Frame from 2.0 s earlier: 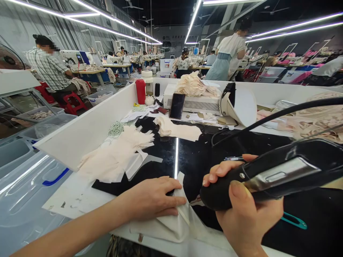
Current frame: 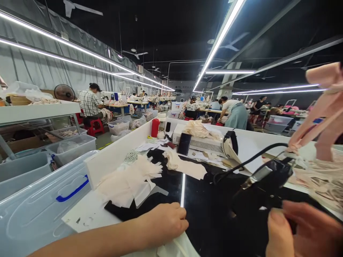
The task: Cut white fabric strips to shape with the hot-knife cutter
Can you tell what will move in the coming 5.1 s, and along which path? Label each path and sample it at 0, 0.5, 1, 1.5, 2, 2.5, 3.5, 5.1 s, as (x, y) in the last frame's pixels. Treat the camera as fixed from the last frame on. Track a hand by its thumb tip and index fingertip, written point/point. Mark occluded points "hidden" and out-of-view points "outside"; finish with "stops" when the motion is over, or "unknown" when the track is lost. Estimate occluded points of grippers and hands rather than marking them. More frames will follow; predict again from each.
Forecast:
white fabric piece: (176, 248) (199, 246) (189, 213) (183, 194) (184, 165) (183, 165) (187, 165) (187, 165)
white fabric piece: hidden hidden hidden hidden hidden hidden (147, 193) (176, 235)
left hand: (176, 224)/(177, 230) (203, 222)/(200, 233) (174, 185)/(177, 204) (179, 169)/(172, 180) (174, 152)/(171, 150) (166, 156)/(164, 154) (138, 203)/(139, 207) (185, 214)/(189, 217)
right hand: (270, 210)/(293, 201) (205, 201)/(185, 228) (188, 188)/(186, 200) (183, 177)/(184, 189) (195, 159)/(197, 159) (193, 169)/(190, 165) (158, 210)/(145, 203) unknown

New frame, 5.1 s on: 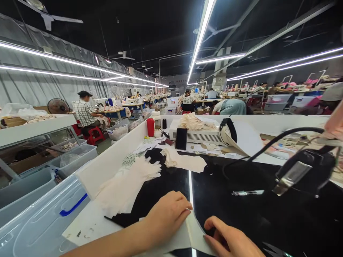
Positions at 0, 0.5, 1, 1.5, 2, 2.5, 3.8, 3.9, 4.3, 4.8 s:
black hot-knife cutter: (300, 175) (300, 175) (276, 172) (245, 172) (245, 172) (244, 173) (246, 174) (244, 174) (242, 175) (246, 174)
white fabric piece: (182, 234) (184, 244) (182, 246) (176, 243) (173, 241) (171, 241) stops
left hand: (189, 212)/(193, 214) (199, 244)/(210, 245) (210, 244)/(213, 236) (218, 248)/(214, 239) (216, 245)/(215, 235) (210, 244)/(212, 236) stops

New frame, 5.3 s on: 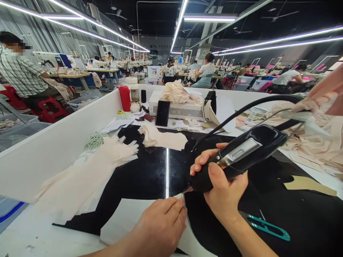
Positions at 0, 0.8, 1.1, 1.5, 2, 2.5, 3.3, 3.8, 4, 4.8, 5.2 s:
black hot-knife cutter: (238, 156) (230, 159) (231, 159) (240, 154) (298, 181) (276, 181) (281, 181) (279, 181) (279, 180) (285, 182) (281, 181)
white fabric piece: (146, 224) (147, 224) (146, 225) (147, 223) (142, 207) stops
left hand: (184, 218)/(187, 208) (184, 218)/(186, 207) (183, 216)/(185, 207) (182, 214)/(185, 206) (193, 234)/(195, 217) (195, 243)/(193, 220) (192, 239)/(190, 217) (194, 241)/(191, 217) (193, 240)/(191, 216) (191, 239)/(189, 215) (192, 243)/(191, 217)
right hand: (205, 159)/(217, 148) (199, 162)/(210, 150) (199, 161)/(209, 150) (205, 160)/(216, 147) (246, 183)/(255, 165) (231, 185)/(241, 167) (238, 183)/(245, 166) (233, 184)/(243, 166) (234, 180)/(244, 164) (238, 182)/(248, 166) (233, 182)/(245, 166)

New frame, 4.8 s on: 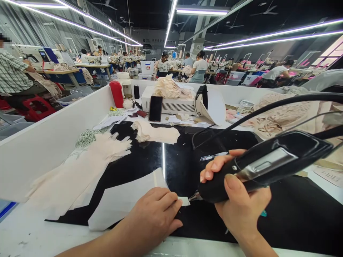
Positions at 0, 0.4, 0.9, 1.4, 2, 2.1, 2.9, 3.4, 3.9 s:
black hot-knife cutter: (263, 166) (260, 165) (272, 169) (271, 172) (266, 166) (256, 162) (262, 166) (270, 167) (275, 172)
left hand: (184, 226)/(182, 204) (185, 229)/(183, 206) (183, 227)/(182, 206) (181, 213)/(181, 206) (178, 212)/(179, 206) (178, 212)/(179, 206) (186, 219)/(185, 207) (187, 223)/(183, 209) (180, 215)/(177, 209)
right hand: (222, 169)/(233, 154) (219, 169)/(230, 154) (225, 173)/(235, 157) (227, 174)/(238, 160) (227, 165)/(238, 152) (220, 161)/(231, 150) (224, 164)/(237, 152) (230, 165)/(244, 152) (229, 170)/(242, 157)

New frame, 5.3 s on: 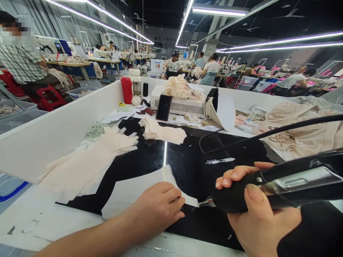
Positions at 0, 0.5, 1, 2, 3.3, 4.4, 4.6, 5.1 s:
black hot-knife cutter: (287, 185) (280, 173) (270, 170) (275, 177) (264, 156) (226, 150) (225, 150) (212, 149)
white fabric piece: (145, 190) (145, 190) (147, 193) (144, 190) (169, 190) (157, 201) stops
left hand: (184, 215)/(183, 205) (184, 216)/(182, 206) (188, 221)/(186, 207) (183, 215)/(182, 205) (166, 192)/(171, 194) (171, 198)/(179, 183) (170, 198)/(179, 182) (167, 195)/(181, 183)
right hand: (240, 177)/(255, 165) (237, 168)/(251, 158) (225, 166)/(239, 157) (231, 173)/(243, 161) (235, 151)/(247, 146) (205, 151)/(215, 151) (203, 152)/(213, 152) (191, 153)/(204, 151)

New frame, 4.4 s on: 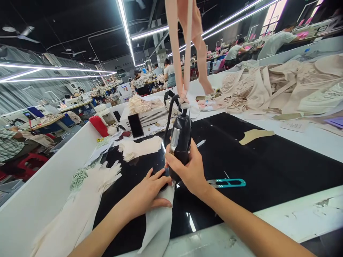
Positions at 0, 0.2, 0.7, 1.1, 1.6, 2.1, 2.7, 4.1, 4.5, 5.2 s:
black hot-knife cutter: (180, 144) (178, 145) (169, 149) (176, 146) (176, 149) (178, 153) (185, 150) (200, 159) (190, 149) (171, 139)
white fabric piece: (160, 218) (159, 218) (157, 220) (158, 219) (158, 221) (158, 224) (157, 233) (160, 218) stops
left hand: (172, 207)/(173, 188) (171, 207)/(173, 187) (167, 206)/(175, 187) (169, 206)/(170, 193) (170, 208)/(173, 192) (168, 209)/(177, 183) (164, 205)/(164, 201) (160, 193)/(167, 189) (163, 193)/(169, 190) (163, 194)/(169, 191)
right hand: (165, 154)/(174, 149) (163, 155)/(172, 151) (154, 161)/(164, 154) (160, 156)/(171, 152) (160, 160)/(169, 155) (160, 165)/(168, 156) (165, 160)/(174, 151) (179, 172)/(183, 157) (171, 158)/(180, 144) (156, 149)/(165, 139)

